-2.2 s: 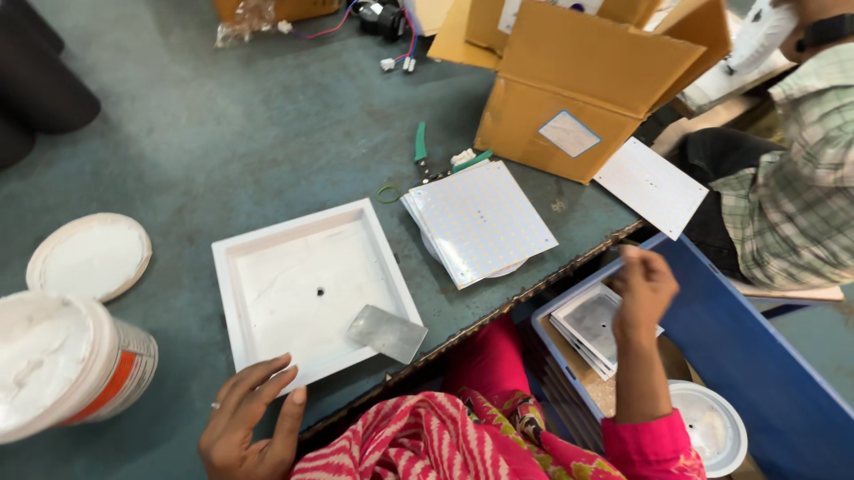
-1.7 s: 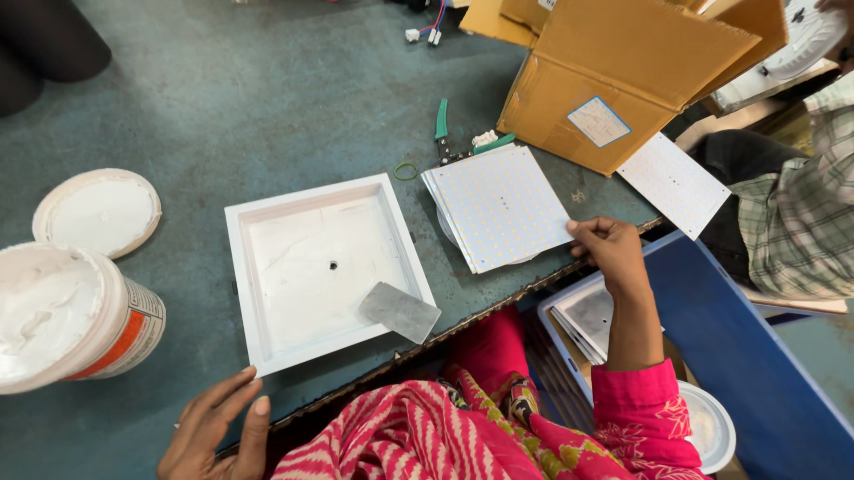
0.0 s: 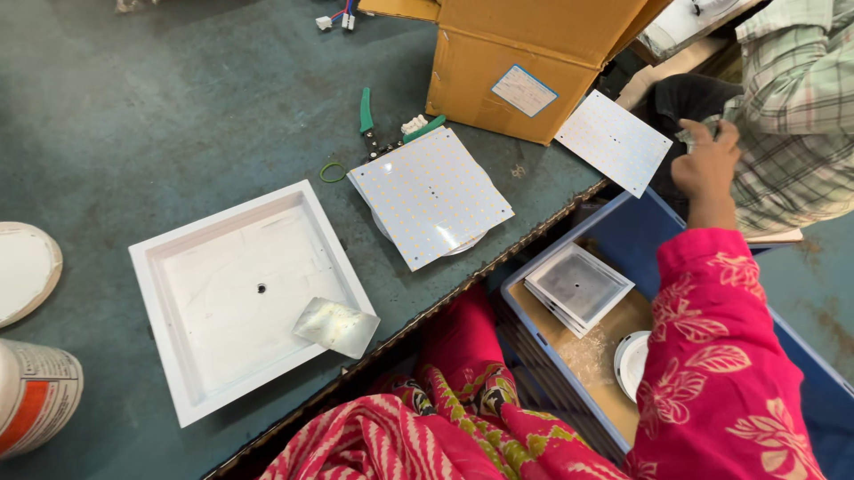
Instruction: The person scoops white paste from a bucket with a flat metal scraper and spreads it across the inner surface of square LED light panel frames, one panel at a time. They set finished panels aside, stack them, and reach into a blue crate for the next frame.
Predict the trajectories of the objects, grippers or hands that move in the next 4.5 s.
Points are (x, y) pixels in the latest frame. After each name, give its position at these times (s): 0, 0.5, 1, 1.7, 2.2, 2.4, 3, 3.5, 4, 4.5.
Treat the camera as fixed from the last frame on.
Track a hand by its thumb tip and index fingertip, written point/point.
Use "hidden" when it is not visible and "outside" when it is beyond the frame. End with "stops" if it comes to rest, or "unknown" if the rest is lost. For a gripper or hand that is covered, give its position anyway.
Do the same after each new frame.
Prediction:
square LED panel with aluminium back: hidden hidden hidden outside (77, 371) (57, 354) outside outside outside outside
flat metal scraper: (336, 327) (336, 327) (336, 327) (336, 327) (322, 305) (309, 288) (59, 217) outside outside outside
white square LED panel: (614, 141) (613, 141) (613, 142) (583, 165) (583, 165) (583, 165) hidden hidden hidden hidden
right hand: (686, 155)/(679, 116) (661, 160)/(647, 129) (675, 156)/(663, 138) (390, 354)/(352, 314) (347, 289)/(322, 282) (339, 278)/(325, 274) (107, 181)/(91, 162) outside outside outside

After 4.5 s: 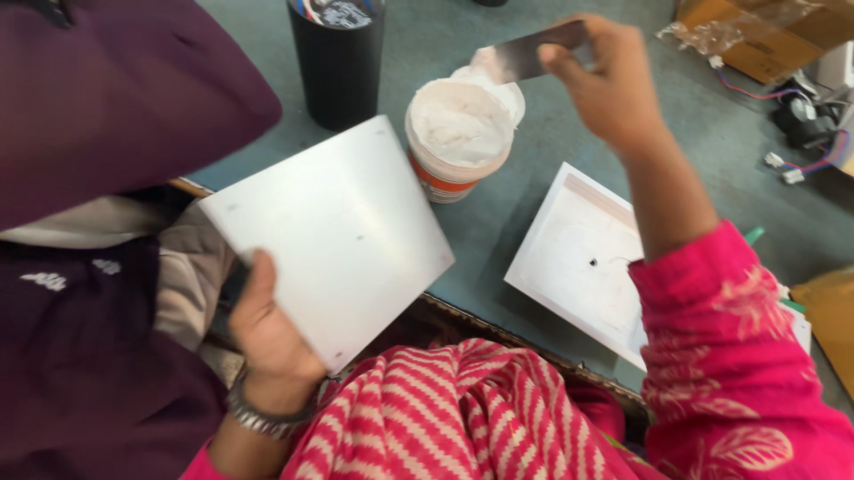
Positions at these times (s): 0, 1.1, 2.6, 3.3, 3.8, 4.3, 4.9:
square LED panel with aluminium back: (347, 240) (459, 184) (275, 210) (283, 205) (318, 205) (364, 204) (374, 203)
flat metal scraper: (531, 53) (455, 227) (440, 98) (500, 57) (497, 43) (416, 113) (425, 150)
left hand: (255, 254)/(318, 217) (377, 173)/(457, 143) (154, 270)/(209, 183) (162, 258)/(224, 172) (221, 217)/(289, 165) (272, 198)/(345, 154) (273, 206)/(357, 159)
right hand: (542, 51)/(542, 42) (482, 270)/(451, 229) (454, 95)/(443, 79) (508, 63)/(501, 47) (501, 47)/(488, 25) (449, 115)/(426, 100) (470, 172)/(416, 142)

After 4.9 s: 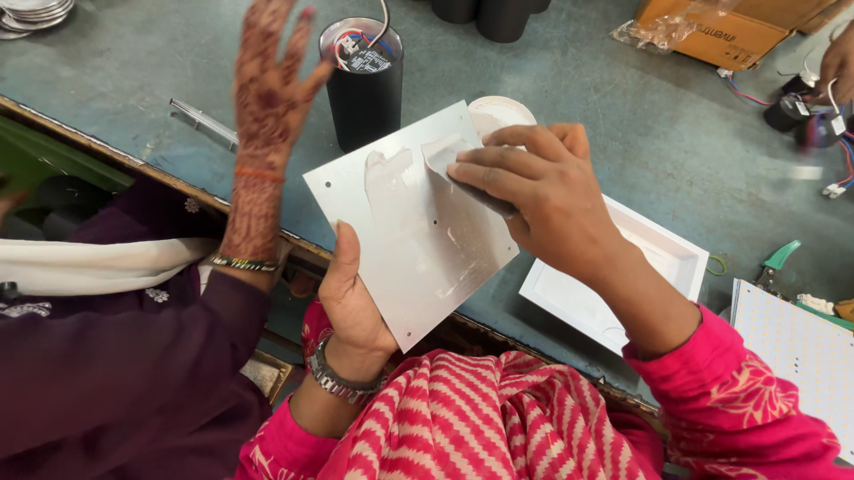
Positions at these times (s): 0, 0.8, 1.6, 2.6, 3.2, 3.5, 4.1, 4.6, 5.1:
square LED panel with aluminium back: (420, 221) (423, 181) (450, 167) (414, 172) (403, 171) (404, 174) (475, 176) (525, 186) (535, 198)
flat metal scraper: (464, 173) (511, 254) (653, 263) (461, 271) (430, 278) (432, 284) (511, 281) (637, 206) (598, 150)
left hand: (337, 224)/(404, 184) (324, 174)/(378, 133) (405, 44)/(420, 3) (360, 52)/(364, 15) (351, 45)/(370, 25) (350, 44)/(362, 19) (379, 156)/(439, 129) (466, 208)/(517, 177) (506, 237)/(526, 185)
right hand: (505, 192)/(457, 167) (510, 264)/(502, 238) (635, 265)/(643, 233) outside/(768, 451) unknown

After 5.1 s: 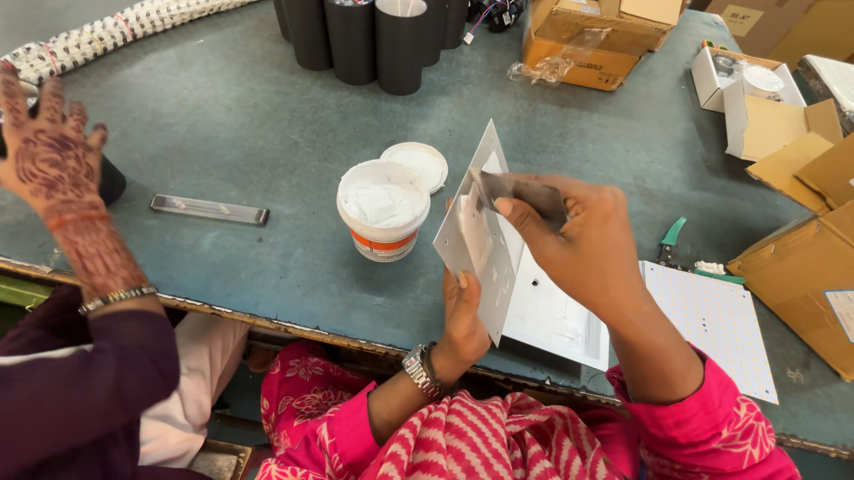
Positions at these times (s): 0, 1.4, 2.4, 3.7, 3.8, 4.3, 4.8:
square LED panel with aluminium back: (483, 237) (486, 251) (469, 230) (467, 239) (467, 238) (465, 227) (471, 230)
flat metal scraper: (520, 195) (476, 231) (486, 310) (467, 211) (467, 226) (502, 308) (515, 254)
left hand: (466, 276)/(473, 227) (422, 242)/(489, 215) (387, 215)/(455, 184) (405, 229)/(457, 190) (403, 229)/(452, 188) (385, 208)/(429, 168) (404, 224)/(452, 179)
right hand: (502, 201)/(503, 178) (493, 235)/(459, 216) (499, 330)/(471, 303) (495, 228)/(457, 206) (495, 240)/(456, 220) (530, 332)/(489, 308) (539, 266)/(508, 244)

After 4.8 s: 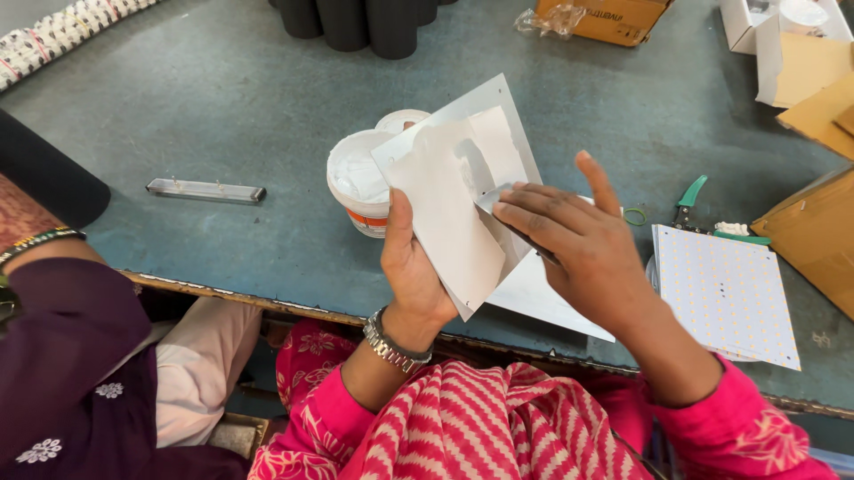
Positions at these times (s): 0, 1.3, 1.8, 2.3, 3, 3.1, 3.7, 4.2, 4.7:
square LED panel with aluminium back: (463, 195) hidden hidden hidden (536, 232) (539, 232) (530, 225) (510, 208) (502, 201)
flat metal scraper: (511, 219) (507, 209) (525, 250) (588, 277) (610, 182) (604, 181) (600, 209) (593, 249) (614, 277)
right hand: (538, 231)/(502, 208) (521, 240)/(496, 211) (535, 278)/(516, 249) (608, 306)/(580, 271) (624, 198)/(603, 173) (616, 196)/(599, 172) (610, 230)/(591, 200) (599, 264)/(585, 240) (620, 289)/(603, 267)

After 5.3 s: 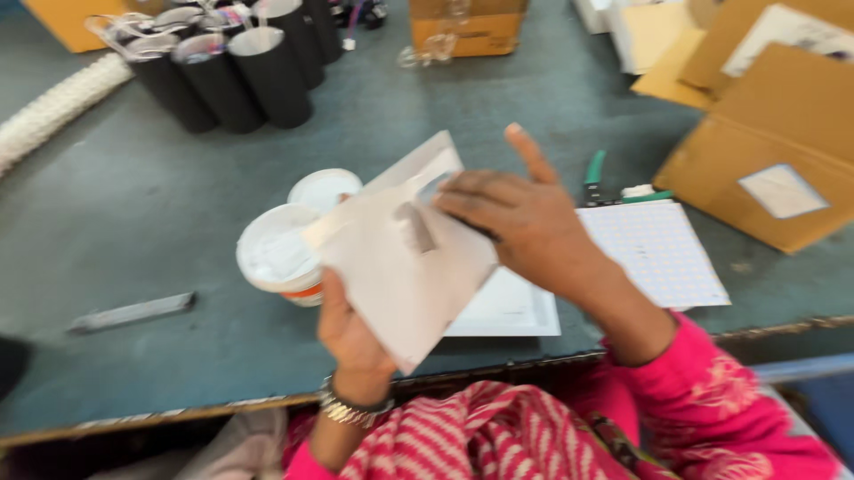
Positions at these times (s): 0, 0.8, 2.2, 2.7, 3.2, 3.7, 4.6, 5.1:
square LED panel with aluminium back: (407, 253) (402, 234) (402, 238) (415, 245) (439, 244) (444, 227) (488, 251) (469, 299)
flat metal scraper: (447, 197) (510, 226) (443, 280) (471, 171) (469, 165) (453, 227) (552, 196) (500, 219)
left hand: (321, 268)/(350, 201) (322, 252)/(344, 182) (373, 313)/(362, 220) (393, 319)/(379, 237) (445, 334)/(417, 251) (459, 307)/(426, 232) (390, 239)/(434, 194) (443, 197)/(478, 224)
right hand: (479, 216)/(442, 198) (531, 243)/(499, 223) (464, 302)/(436, 272) (469, 183)/(453, 157) (457, 174)/(445, 143) (455, 242)/(439, 196) (552, 232)/(519, 195) (553, 234)/(499, 236)

